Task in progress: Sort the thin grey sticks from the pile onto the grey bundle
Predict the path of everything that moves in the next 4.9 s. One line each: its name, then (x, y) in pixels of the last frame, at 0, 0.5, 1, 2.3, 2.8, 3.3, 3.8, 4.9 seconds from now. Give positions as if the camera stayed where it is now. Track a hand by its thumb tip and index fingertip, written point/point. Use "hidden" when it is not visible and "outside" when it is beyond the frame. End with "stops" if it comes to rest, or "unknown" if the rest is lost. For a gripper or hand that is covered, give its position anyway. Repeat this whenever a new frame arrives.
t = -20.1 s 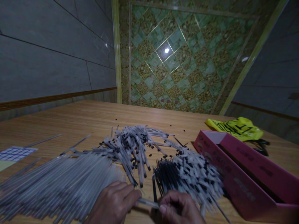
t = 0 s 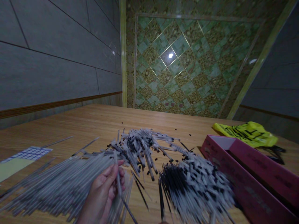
thin black stick: (142, 194) (142, 194) (142, 194) hidden (157, 193) hidden hidden hidden
left hand: (122, 165)/(123, 162) (88, 171)/(97, 162) (98, 169)/(100, 165) unknown

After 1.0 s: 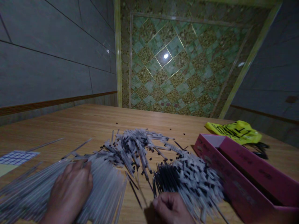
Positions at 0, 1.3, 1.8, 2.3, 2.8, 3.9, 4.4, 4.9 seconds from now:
thin black stick: (135, 195) hidden (151, 193) hidden hidden hidden hidden hidden

